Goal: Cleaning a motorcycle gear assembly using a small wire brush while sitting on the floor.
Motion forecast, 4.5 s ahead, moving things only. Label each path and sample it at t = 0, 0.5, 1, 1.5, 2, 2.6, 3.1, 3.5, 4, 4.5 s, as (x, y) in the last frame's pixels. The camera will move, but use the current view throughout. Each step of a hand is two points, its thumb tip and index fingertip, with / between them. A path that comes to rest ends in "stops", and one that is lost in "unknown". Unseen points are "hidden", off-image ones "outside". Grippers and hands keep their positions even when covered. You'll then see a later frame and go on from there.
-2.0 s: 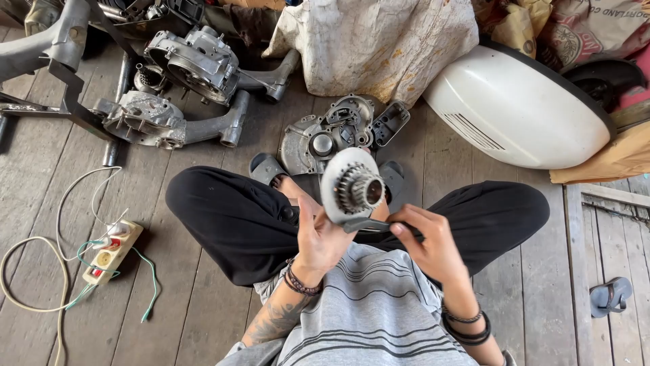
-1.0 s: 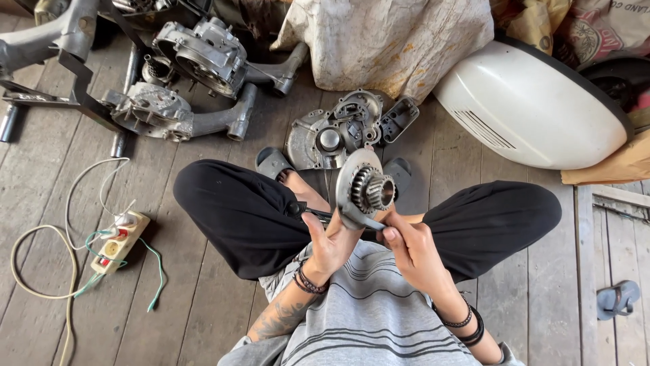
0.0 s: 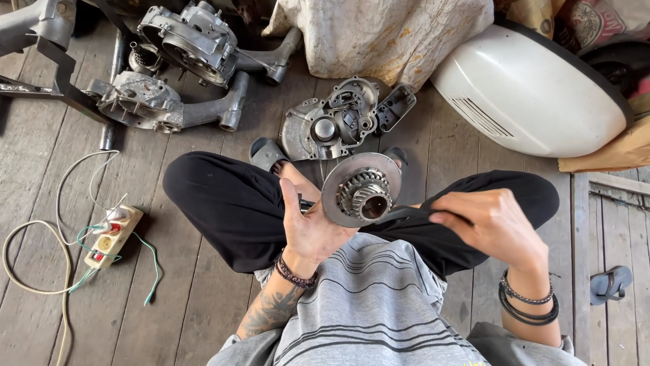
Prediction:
metal gear assembly with disc: (363, 191) (361, 198) (374, 206) (375, 219) (376, 222) (379, 226) (381, 226) (387, 227) (391, 224) (392, 224)
small dark wire brush: (418, 213) (428, 193) (405, 186) (408, 192) (409, 202) (407, 212) (413, 208) (422, 199) (421, 204) (419, 206)
left hand: (282, 181)/(364, 170) (281, 187)/(378, 173) (366, 255)/(394, 173) (378, 248)/(377, 231) (377, 251)/(380, 230) (382, 256)/(406, 202) (386, 255)/(402, 212) (393, 255)/(398, 219) (402, 254)/(409, 201) (405, 256)/(408, 195)
right hand: (433, 216)/(434, 210) (452, 198)/(454, 201) (431, 190)/(430, 188) (428, 191)/(432, 185) (429, 201)/(432, 198) (421, 212)/(425, 202) (431, 207)/(440, 201) (443, 200)/(446, 187) (436, 201)/(438, 190) (428, 204)/(432, 192)

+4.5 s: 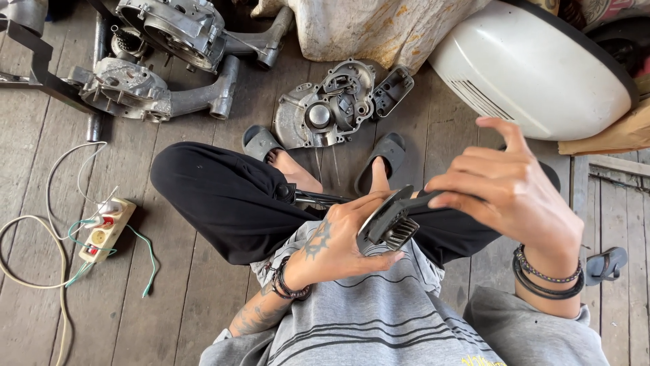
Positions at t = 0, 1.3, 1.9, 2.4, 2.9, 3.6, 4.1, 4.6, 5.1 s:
metal gear assembly with disc: (388, 222) (393, 218) (395, 217) (438, 190) (416, 186) (406, 221) (404, 226) (426, 199) (362, 201)
small dark wire brush: (416, 202) (480, 220) (492, 215) (552, 226) (510, 239) (517, 224) (502, 229) (516, 207) (484, 183)
left hand: (402, 254)/(405, 191) (388, 187)/(356, 206) (391, 188)/(380, 186) (404, 218)/(388, 222) (400, 218)/(385, 215) (372, 207)/(366, 229) (368, 203)/(362, 227) (401, 235)/(399, 225) (320, 185)/(340, 202)
right hand: (426, 201)/(430, 187) (434, 194)/(424, 187) (440, 192)/(424, 189) (497, 187)/(473, 190) (466, 202)/(463, 193) (455, 208)/(442, 179) (436, 205)/(420, 208) (455, 205)/(441, 196) (483, 201)/(451, 194)

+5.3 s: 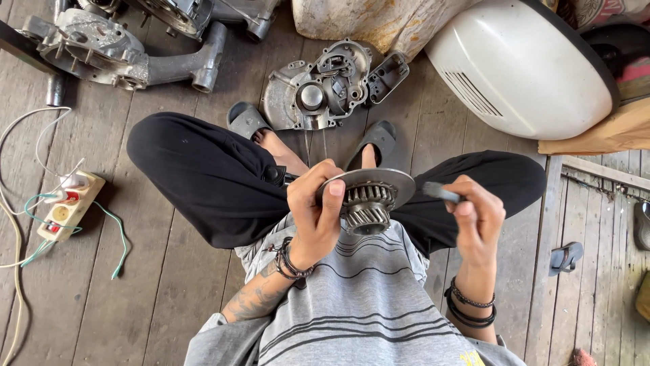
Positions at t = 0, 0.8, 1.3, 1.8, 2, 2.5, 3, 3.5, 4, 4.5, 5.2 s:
metal gear assembly with disc: (367, 198) (390, 199) (390, 200) (392, 197) (376, 188) (392, 196) (392, 187) (384, 168) (393, 166) (381, 174) (376, 180)
small dark wire brush: (447, 195) (431, 191) (435, 190) (424, 186) (439, 175) (435, 183) (442, 169) (460, 172) (402, 207) (425, 207) (407, 226)
left hand: (333, 174)/(347, 191) (343, 193)/(385, 198) (341, 205)/(380, 199) (342, 188)/(369, 200) (324, 177)/(355, 194) (354, 184)/(378, 196) (349, 176)/(372, 192) (337, 160)/(352, 169) (354, 174)/(377, 144) (352, 231)/(369, 131) (358, 245)/(366, 169)
right hand: (463, 204)/(435, 197) (431, 196)/(445, 188) (418, 198)/(444, 182) (407, 193)/(436, 183) (437, 180)/(456, 176) (427, 190)/(452, 182) (438, 173)/(460, 169) (457, 174)/(477, 180) (389, 215)/(417, 204) (420, 208)/(435, 202) (398, 237)/(417, 224)

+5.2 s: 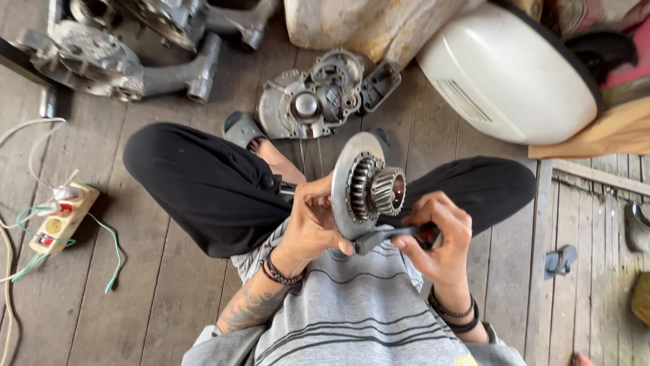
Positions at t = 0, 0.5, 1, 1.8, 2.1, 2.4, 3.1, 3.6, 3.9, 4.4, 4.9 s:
metal gear assembly with disc: (367, 187) (378, 188) (359, 178) (359, 178) (359, 179) (366, 184) (361, 188) (362, 179) (359, 174) (367, 188) (383, 205)
small dark wire brush: (398, 232) (400, 227) (406, 215) (393, 224) (392, 225) (394, 228) (385, 233) (388, 226) (435, 203) (464, 178) (457, 169)
left hand: (351, 251)/(357, 176) (369, 252)/(371, 178) (327, 209)/(349, 169) (333, 222)/(340, 160) (336, 225)/(341, 164) (342, 231)/(348, 164) (334, 236)/(343, 173) (311, 192)/(338, 151) (304, 189)/(332, 159) (312, 200)/(351, 197) (334, 219)/(373, 188)
right hand: (389, 243)/(409, 229) (394, 232)/(413, 223) (402, 214)/(418, 213) (387, 229)/(404, 222) (386, 229)/(406, 222) (383, 236)/(405, 226) (374, 242)/(393, 226) (379, 232)/(405, 220) (427, 198)/(449, 196) (458, 180)/(475, 181) (441, 173)/(469, 166)

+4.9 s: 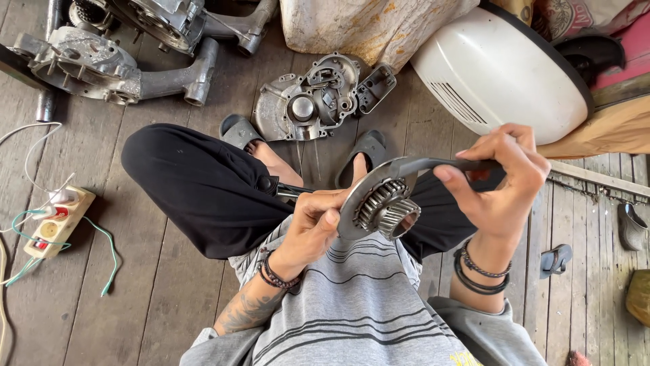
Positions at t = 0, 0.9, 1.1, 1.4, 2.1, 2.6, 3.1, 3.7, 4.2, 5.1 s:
metal gear assembly with disc: (381, 200) (393, 205) (392, 204) (394, 202) (382, 198) (377, 193) (371, 192) (382, 192) (377, 189) (386, 199)
small dark wire brush: (452, 165) (459, 164) (458, 166) (464, 163) (436, 186) (466, 154) (463, 161) (448, 166) (452, 166) (432, 155)
left hand: (333, 214)/(371, 185) (364, 223)/(393, 182) (363, 222)/(391, 181) (369, 223)/(394, 181) (359, 219)/(380, 180) (354, 218)/(373, 177) (351, 217)/(367, 170) (359, 213)/(378, 168) (360, 213)/(375, 167) (362, 215)/(383, 172)
right hand: (437, 169)/(464, 163) (425, 178)/(460, 155) (428, 184)/(456, 158) (434, 183)/(465, 156) (400, 209)/(424, 183) (397, 216)/(419, 196) (398, 217)/(414, 188) (385, 215)/(412, 194) (386, 210)/(417, 190) (402, 186)/(426, 157)

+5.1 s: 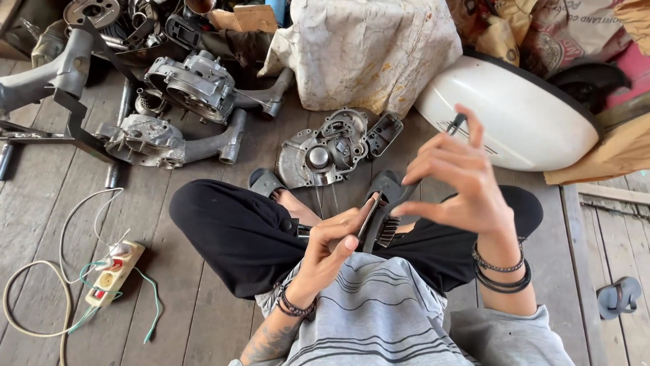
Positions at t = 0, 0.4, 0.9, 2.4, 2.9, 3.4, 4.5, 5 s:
metal gear assembly with disc: (377, 224) (378, 223) (374, 223) (352, 202) (355, 205) (359, 209) (358, 208) (365, 210)
small dark wire brush: (411, 183) (421, 174) (417, 173) (368, 235) (364, 228) (361, 242) (365, 233) (365, 244)
left hand: (354, 238)/(374, 201) (356, 241)/(372, 209) (341, 250)/(364, 210) (340, 239)/(342, 200) (340, 247)/(341, 187) (343, 245)/(344, 188) (344, 248)/(340, 211) (350, 248)/(348, 193)
right hand: (389, 212)/(407, 185) (401, 188)/(422, 164) (406, 182)/(421, 162) (370, 226)/(377, 221) (371, 214)/(381, 212) (365, 238)/(359, 218) (369, 221)/(381, 215) (368, 239)/(361, 217)

